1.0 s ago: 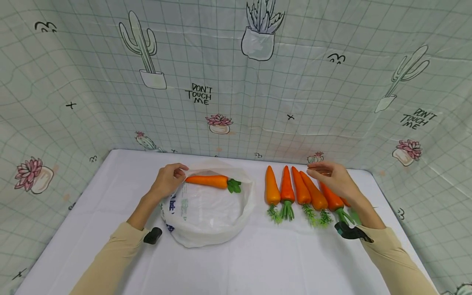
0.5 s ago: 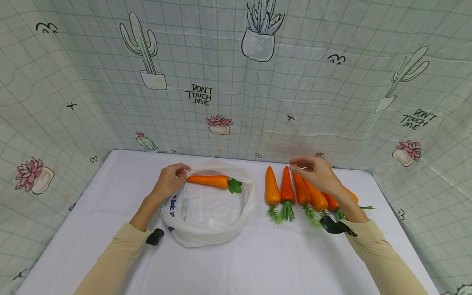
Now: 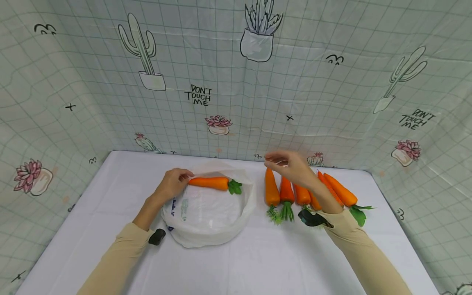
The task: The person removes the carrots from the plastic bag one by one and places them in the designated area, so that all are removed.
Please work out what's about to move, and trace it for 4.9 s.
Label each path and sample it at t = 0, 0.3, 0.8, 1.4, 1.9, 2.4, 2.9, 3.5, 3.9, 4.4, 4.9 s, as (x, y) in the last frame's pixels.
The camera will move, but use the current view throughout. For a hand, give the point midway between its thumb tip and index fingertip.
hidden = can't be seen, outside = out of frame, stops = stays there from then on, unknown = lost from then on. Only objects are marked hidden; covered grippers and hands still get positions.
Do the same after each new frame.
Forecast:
orange carrot with green leaves: (215, 183) (215, 183) (215, 183) (215, 183) (213, 185) (211, 186) (213, 187) (216, 179) (221, 170) (234, 161) (250, 155)
left hand: (193, 177) (194, 178) (196, 179) (193, 177) (192, 176) (192, 176) (190, 174) (185, 177) (182, 181) (177, 186) (168, 192)
right hand: (267, 161) (252, 161) (231, 165) (219, 176) (215, 184) (215, 186) (222, 187) (222, 183) (226, 175) (237, 164) (255, 158)

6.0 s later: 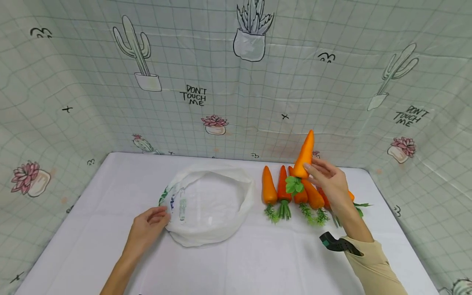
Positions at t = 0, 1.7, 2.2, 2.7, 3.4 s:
orange carrot with green leaves: (304, 159) (364, 176) (371, 182) (377, 187) hidden
right hand: (308, 162) (369, 180) unknown

